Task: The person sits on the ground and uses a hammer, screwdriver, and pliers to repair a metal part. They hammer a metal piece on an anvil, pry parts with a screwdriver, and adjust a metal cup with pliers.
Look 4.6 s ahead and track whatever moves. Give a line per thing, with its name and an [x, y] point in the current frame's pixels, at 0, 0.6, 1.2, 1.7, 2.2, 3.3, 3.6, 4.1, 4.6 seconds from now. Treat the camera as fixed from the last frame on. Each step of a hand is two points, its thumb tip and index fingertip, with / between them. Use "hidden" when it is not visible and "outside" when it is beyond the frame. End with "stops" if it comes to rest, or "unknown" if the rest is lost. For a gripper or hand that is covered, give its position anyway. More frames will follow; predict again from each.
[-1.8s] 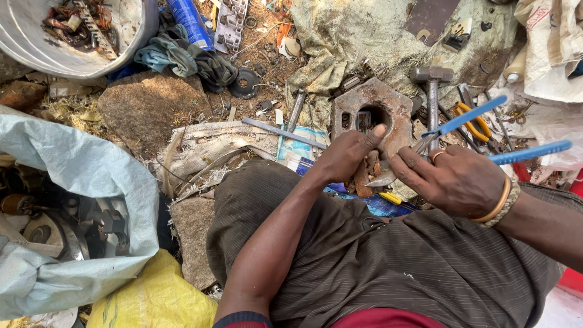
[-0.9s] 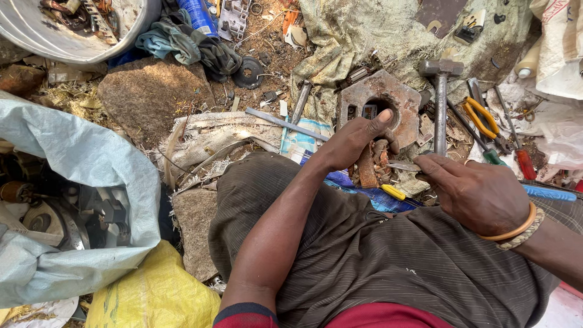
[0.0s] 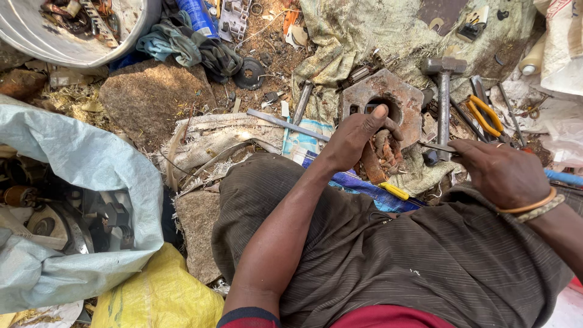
blue-handled metal snips: [496, 162] [497, 171] [477, 147] stops
rusty motor stator: [381, 153] [375, 149] [364, 169] [529, 106] hidden hidden hidden [560, 127] [560, 127]
small steel cup with red base: hidden hidden hidden hidden hidden hidden outside [546, 32] [492, 89]
large steel mixer jar with black base: hidden hidden hidden hidden outside outside outside [523, 21] [523, 21]
left hand: [379, 114]/[397, 143] [388, 98]/[401, 129] [423, 143]/[411, 138] [408, 126]/[396, 117] [398, 94]/[385, 84] [406, 44]/[378, 53] [406, 52]/[379, 59] [399, 62]/[370, 67] [397, 78]/[373, 76]
right hand: [458, 161]/[453, 145] [446, 160]/[445, 151] [409, 171]/[422, 151] outside [582, 87]/[582, 83] outside outside [563, 39]/[572, 26] [543, 95]/[544, 79]

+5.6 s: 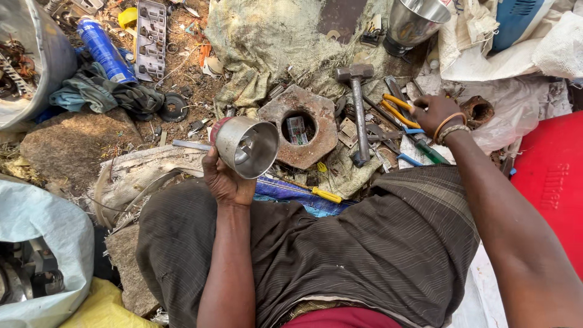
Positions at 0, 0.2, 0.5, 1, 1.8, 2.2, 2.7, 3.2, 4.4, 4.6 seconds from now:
small steel cup with red base: [244, 146] [250, 143] [255, 145] [254, 155] [260, 171] [264, 173] [268, 175] [272, 178] [263, 174] [252, 179]
yellow-handled pliers: [398, 108] [398, 103] [415, 96] [486, 123] [323, 196] [322, 196] [322, 196] [318, 205] [321, 193] [319, 199]
left hand: [211, 149]/[224, 124] [212, 136]/[229, 120] [224, 139]/[231, 124] [215, 153]/[228, 137] [224, 152]/[240, 145] [230, 154]/[246, 149] [236, 154]/[253, 149] [249, 154]/[261, 153] [242, 155]/[250, 143] [226, 162]/[246, 143]
right hand: [404, 109]/[409, 105] [383, 120]/[391, 93] [424, 99]/[426, 96] [470, 186]/[475, 181] [311, 251]/[298, 226] [308, 239]/[300, 215] [305, 238]/[297, 213] [298, 229]/[298, 234] [301, 216]/[312, 190] [291, 230]/[290, 218]

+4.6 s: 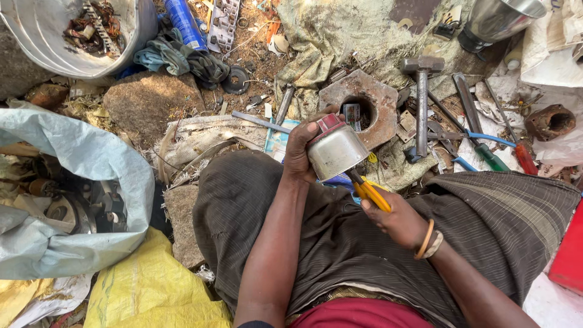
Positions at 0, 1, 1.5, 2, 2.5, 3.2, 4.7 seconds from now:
small steel cup with red base: [335, 149] [340, 148] [353, 159] [353, 164] [341, 155] [373, 173] [366, 157]
yellow-handled pliers: [366, 190] [375, 187] [381, 191] [380, 195] [387, 188] hidden [378, 182]
left hand: [316, 127]/[333, 113] [326, 125]/[332, 114] [345, 133]/[345, 131] [342, 137]/[339, 138] [320, 134]/[330, 132] [351, 148]/[358, 151] [338, 137]/[343, 140]
right hand: [361, 206]/[355, 196] [373, 197]/[373, 207] [385, 207]/[387, 188] [383, 211]/[383, 198] [391, 199]/[385, 210] [382, 185]/[386, 171] [394, 168]/[397, 163]

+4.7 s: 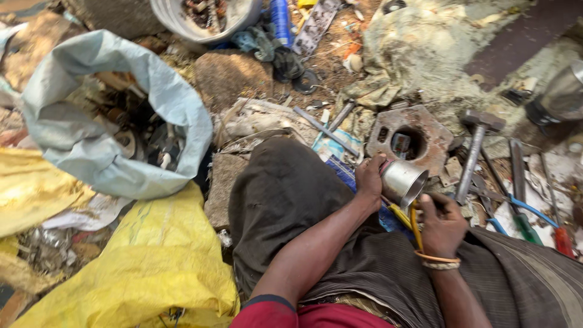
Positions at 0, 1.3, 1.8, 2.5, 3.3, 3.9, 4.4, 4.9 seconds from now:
small steel cup with red base: [403, 182] [387, 169] [315, 101] [289, 74] [413, 195] [423, 187] [427, 184] [400, 146]
left hand: [382, 156]/[385, 161] [368, 141]/[381, 144] [275, 90]/[292, 87] [255, 67]/[272, 60] [380, 150]/[401, 166] [384, 170]/[401, 161] [391, 168]/[406, 158] [406, 180]/[389, 121]
right hand: [426, 201]/[430, 197] [384, 183]/[388, 170] [387, 218]/[388, 209] [284, 25]/outside [439, 194]/[436, 188] [442, 184]/[433, 191] [454, 180]/[447, 183] [417, 170]/[419, 173]

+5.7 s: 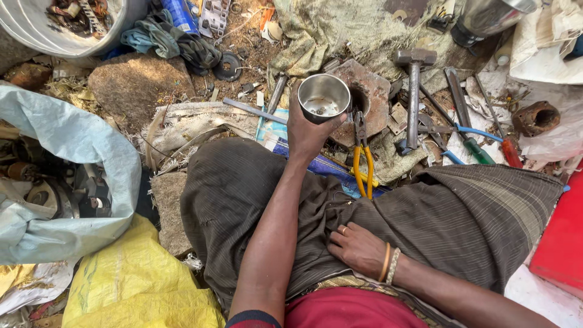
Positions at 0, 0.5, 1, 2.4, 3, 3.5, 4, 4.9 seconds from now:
small steel cup with red base: [323, 97] [319, 93] [325, 84] [356, 85] [328, 58] [295, 44] [280, 47] [323, 78]
yellow-handled pliers: [363, 159] [363, 159] [335, 164] stops
steel hammer: [414, 86] [414, 86] [414, 86] [379, 92] [423, 79] [360, 130] stops
left hand: [349, 119]/[298, 81] [343, 115]/[295, 78] [347, 108]/[299, 70] [360, 113]/[338, 70] [341, 75]/[329, 83] [275, 52]/[292, 56] [265, 54]/[280, 59] [289, 77]/[311, 76]
right hand: [340, 255]/[334, 246] [355, 231]/[350, 214] [347, 157]/[350, 139] [377, 132]/[389, 114] [414, 116]/[417, 110] [346, 86]/[350, 77] [346, 85]/[345, 76] [383, 115]/[385, 110]

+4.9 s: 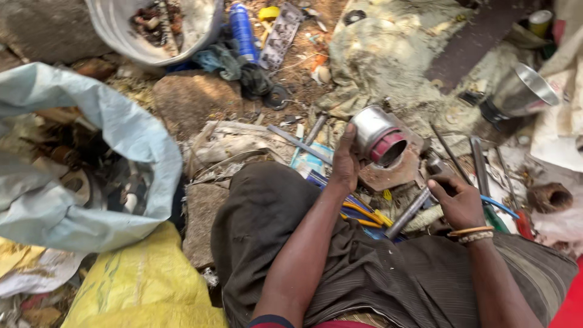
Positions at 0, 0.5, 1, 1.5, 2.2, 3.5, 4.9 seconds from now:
small steel cup with red base: [378, 136] [417, 164] [383, 150] [423, 127] [420, 124] [425, 127] [564, 151]
steel hammer: [421, 193] [421, 193] [421, 193] [448, 175] outside [448, 124] [450, 212]
left hand: [350, 130]/[363, 131] [403, 170]/[385, 170] [383, 175]/[382, 126] [427, 150]/[418, 102] [421, 149]/[408, 101] [427, 155]/[420, 103] [462, 156]/[458, 144]
right hand: [428, 180]/[429, 175] [425, 180]/[422, 164] [391, 166]/[419, 139] [433, 177]/[454, 173] [543, 128]/[532, 131] [465, 149]/[467, 157] [429, 213]/[426, 212]

